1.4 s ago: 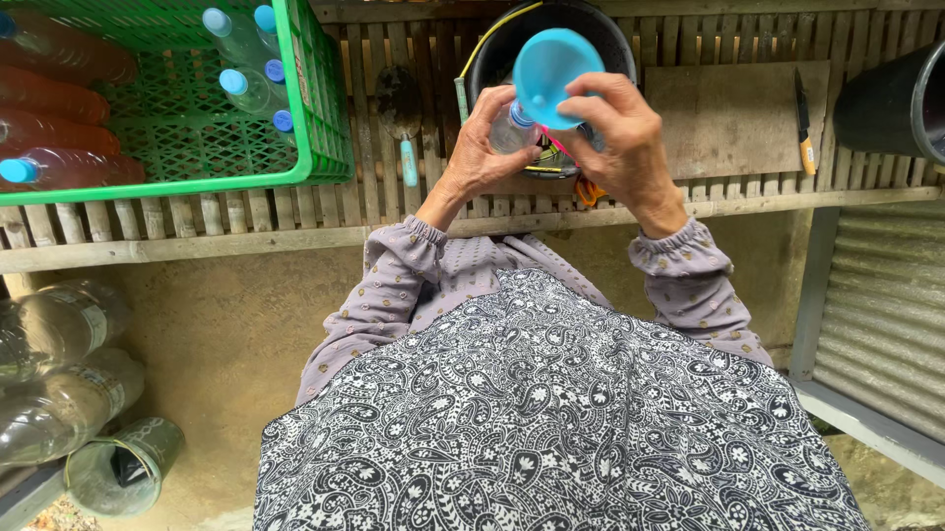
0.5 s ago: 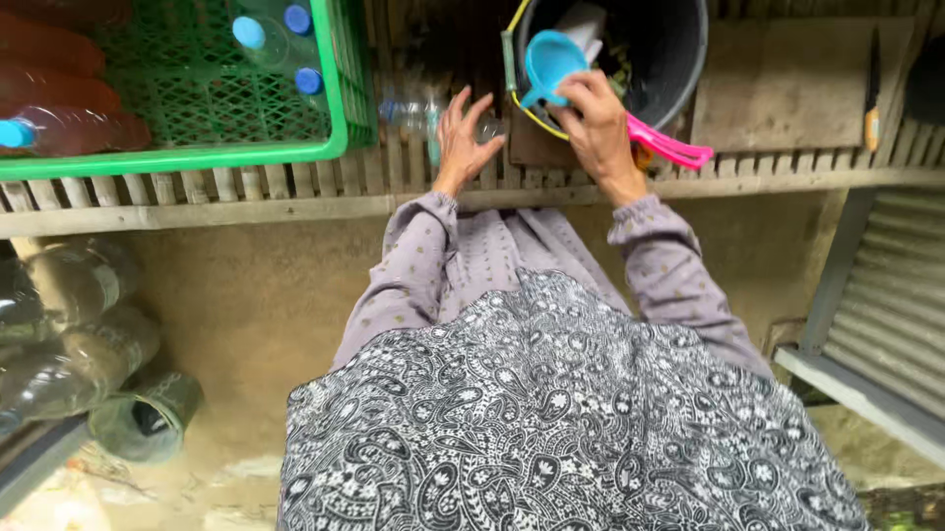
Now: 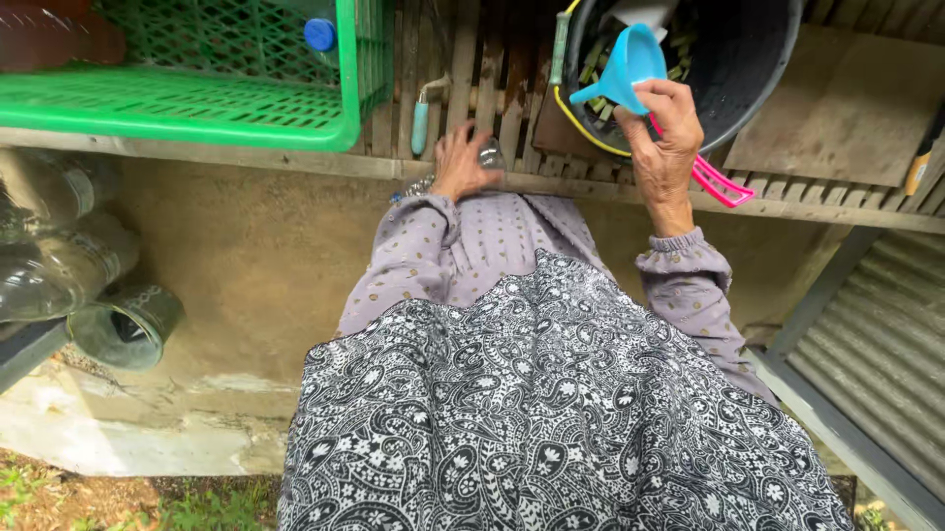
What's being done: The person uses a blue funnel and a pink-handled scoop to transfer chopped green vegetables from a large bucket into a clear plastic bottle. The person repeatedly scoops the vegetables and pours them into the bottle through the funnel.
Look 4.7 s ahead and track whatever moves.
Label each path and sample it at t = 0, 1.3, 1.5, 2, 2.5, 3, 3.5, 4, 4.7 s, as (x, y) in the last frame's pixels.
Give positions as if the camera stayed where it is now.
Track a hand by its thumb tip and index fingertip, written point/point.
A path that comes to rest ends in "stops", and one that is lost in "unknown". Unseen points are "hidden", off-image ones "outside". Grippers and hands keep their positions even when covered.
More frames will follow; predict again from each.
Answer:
blue plastic funnel: (632, 71) (648, 161) (634, 137) (619, 126) (581, 144) (553, 157) (546, 144) (480, 141) (466, 129)
clear plastic bottle: (455, 170) (546, 136) (541, 136) (537, 142) (530, 168) hidden hidden hidden hidden
white scoop with pink handle: (691, 159) (691, 159) (691, 159) (691, 159) (691, 159) (691, 159) (691, 159) (691, 159) (602, 96)
left hand: (496, 178)/(486, 134) (497, 127)/(539, 125) (495, 131)/(534, 128) (488, 118)/(517, 126) (553, 181)/(518, 120) (568, 158)/(539, 118) (567, 147)/(541, 120) (534, 148)/(514, 123) (519, 138)/(506, 109)
right hand: (619, 113)/(632, 96) (589, 201)/(638, 191) (579, 171)/(628, 170) (572, 155)/(621, 162) (549, 170)/(591, 176) (569, 190)/(566, 189) (559, 192)/(555, 193) (624, 116)/(618, 97) (612, 114)/(617, 110)

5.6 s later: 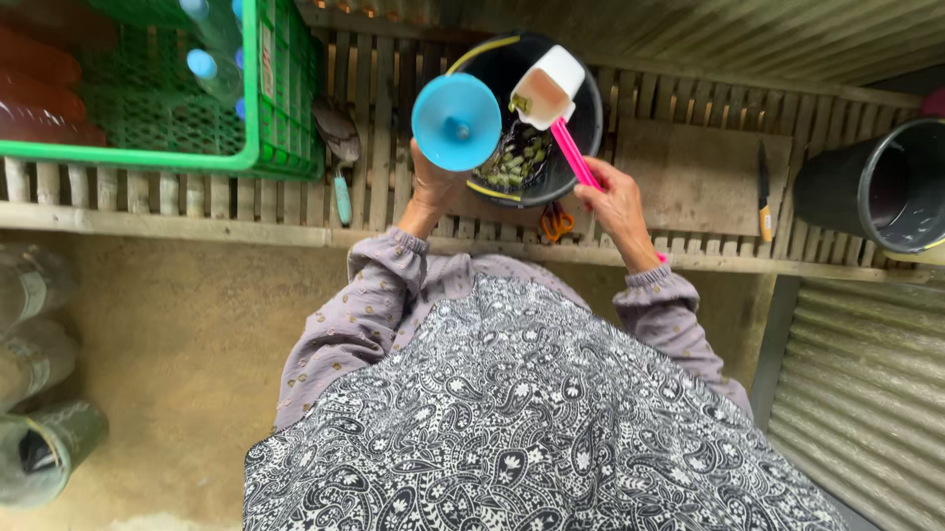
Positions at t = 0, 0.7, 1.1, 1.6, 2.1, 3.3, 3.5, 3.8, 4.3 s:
blue plastic funnel: (456, 122) (500, 124) (506, 120) (508, 114) (511, 111) (511, 95) (507, 87) stops
white scoop with pink handle: (565, 137) (597, 137) (567, 155) (535, 164) (530, 162) (559, 155) (576, 160) (572, 180) (575, 170)
left hand: (481, 136)/(464, 116) (514, 145)/(499, 126) (518, 142)/(497, 123) (513, 136)/(498, 123) (523, 140)/(499, 115) (520, 122)/(500, 103) (525, 117)/(499, 100) (527, 112)/(504, 96) (531, 116)/(504, 94)
right hand: (578, 189)/(579, 160) (616, 184)/(609, 160) (604, 210)/(604, 178) (580, 214)/(593, 178) (578, 215)/(593, 182) (590, 200)/(605, 165) (603, 196)/(614, 159) (605, 187)/(615, 153) (610, 187)/(619, 148)

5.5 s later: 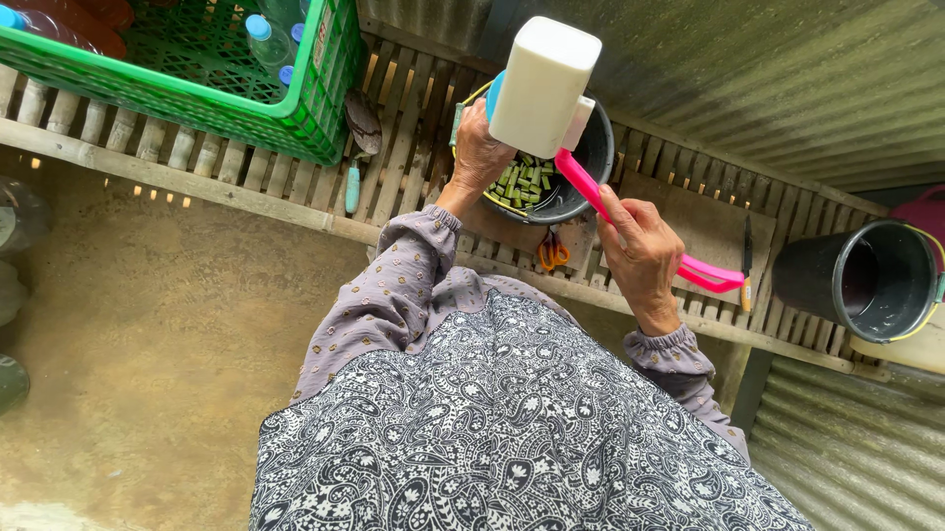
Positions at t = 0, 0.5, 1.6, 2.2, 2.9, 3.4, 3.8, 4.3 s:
blue plastic funnel: (496, 97) (523, 110) (498, 137) (501, 139) (520, 123) stops
white scoop with pink handle: (570, 165) (592, 149) (528, 210) (521, 212) (618, 162) (631, 131) (602, 134) (597, 139)
scoopful of chopped green vegetables: hidden hidden hidden hidden (587, 120) (583, 72) (560, 80) (555, 88)
left hand: (530, 129)/(519, 108) (529, 129)/(518, 118) (505, 151)/(493, 145) (511, 152)/(501, 142) (525, 142)/(512, 130) (536, 145)/(521, 127) stops
right hand: (600, 217)/(606, 188) (608, 216)/(620, 183) (544, 214)/(543, 218) (538, 216)/(531, 215) (641, 212)/(636, 196) (649, 205)/(653, 181) (623, 209)/(636, 177) (616, 213)/(631, 180)

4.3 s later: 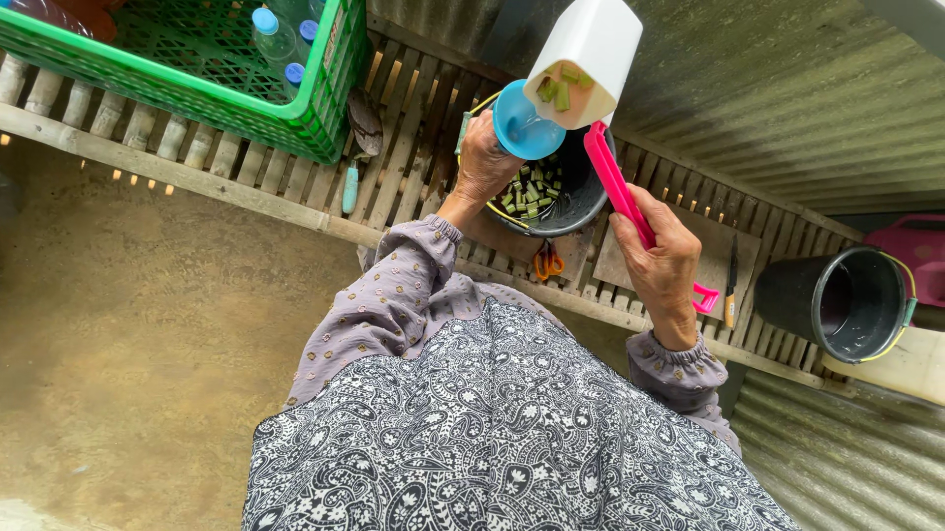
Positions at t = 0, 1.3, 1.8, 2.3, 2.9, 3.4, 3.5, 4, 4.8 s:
white scoop with pink handle: (598, 142) (600, 148) (595, 148) (589, 153) (595, 151) (582, 156) (584, 154) (578, 158) (552, 168)
scoopful of chopped green vegetables: (560, 87) (559, 93) (557, 96) (552, 102) (558, 99) (542, 107) (547, 100) (540, 108) (519, 123)
left hand: (537, 141)/(522, 123) (538, 142)/(522, 127) (536, 143)/(522, 128) (539, 145)/(522, 127) (536, 144)/(519, 127) (531, 142)/(517, 124) (531, 142)/(516, 124) (527, 142)/(514, 123) (518, 146)/(506, 130)
right hand: (614, 216)/(630, 185) (616, 221)/(629, 190) (613, 222)/(627, 188) (608, 225)/(623, 191) (612, 223)/(628, 191) (602, 225)/(617, 192) (605, 225)/(618, 191) (599, 224)/(615, 194) (563, 236)/(578, 210)

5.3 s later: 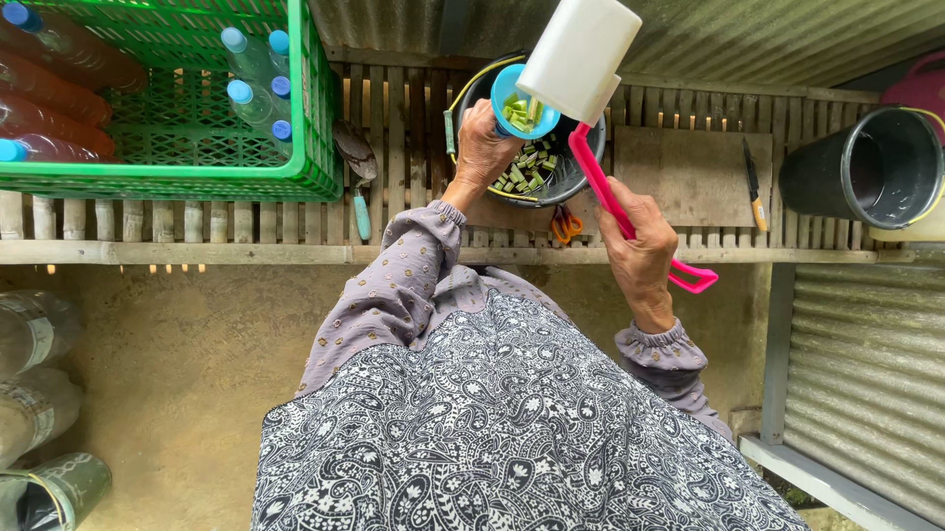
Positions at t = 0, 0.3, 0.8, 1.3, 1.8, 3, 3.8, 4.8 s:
blue plastic funnel: (524, 102) (519, 102) (495, 117) (488, 120) (493, 125) (543, 112) (542, 114) (536, 116)
white scoop with pink handle: (580, 142) (606, 124) (552, 156) (518, 162) (540, 156) (617, 137) (609, 144) (602, 149)
scoopful of chopped green vegetables: (521, 112) (516, 113) (494, 128) (488, 131) (491, 136) (539, 122) stops
left hand: (534, 129)/(521, 113) (529, 127)/(515, 110) (512, 138)/(499, 128) (510, 137)/(488, 116) (515, 142)/(490, 117) (553, 134)/(542, 122) stops
right hand: (600, 209)/(612, 179) (614, 202)/(624, 170) (562, 169)/(563, 163) (530, 177)/(532, 177) (554, 175)/(549, 170) (630, 210)/(639, 176) (623, 212)/(637, 178) (618, 217)/(633, 184)

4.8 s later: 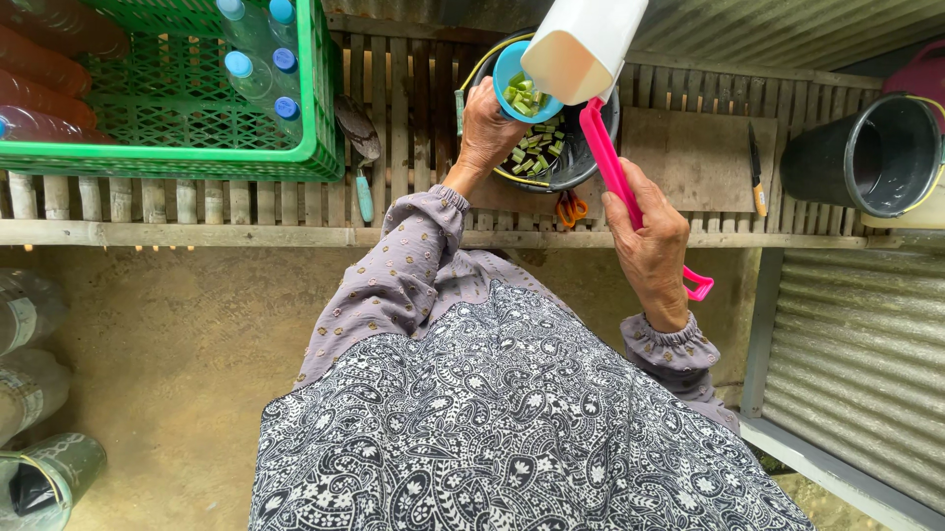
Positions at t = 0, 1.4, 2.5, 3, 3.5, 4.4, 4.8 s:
blue plastic funnel: (527, 84) (525, 89) (524, 83) (524, 85) (521, 82) (500, 89) (480, 109)
white scoop with pink handle: (592, 119) (580, 120) (588, 121) (585, 124) (584, 126) (593, 105) (537, 133)
scoopful of chopped green vegetables: (524, 96) (524, 97) (521, 93) (522, 95) (518, 93) (498, 102) (481, 119)
left hand: (541, 109)/(529, 93) (544, 112)/(530, 94) (542, 109)/(529, 94) (541, 108)/(528, 94) (541, 105)/(526, 92) (520, 113)/(507, 97) (509, 127)/(494, 109)
right hand: (607, 195)/(624, 158) (599, 195)/(613, 157) (604, 195)/(620, 157) (603, 196)/(618, 158) (604, 196)/(618, 159) (604, 160)/(614, 128) (546, 148)/(550, 145)

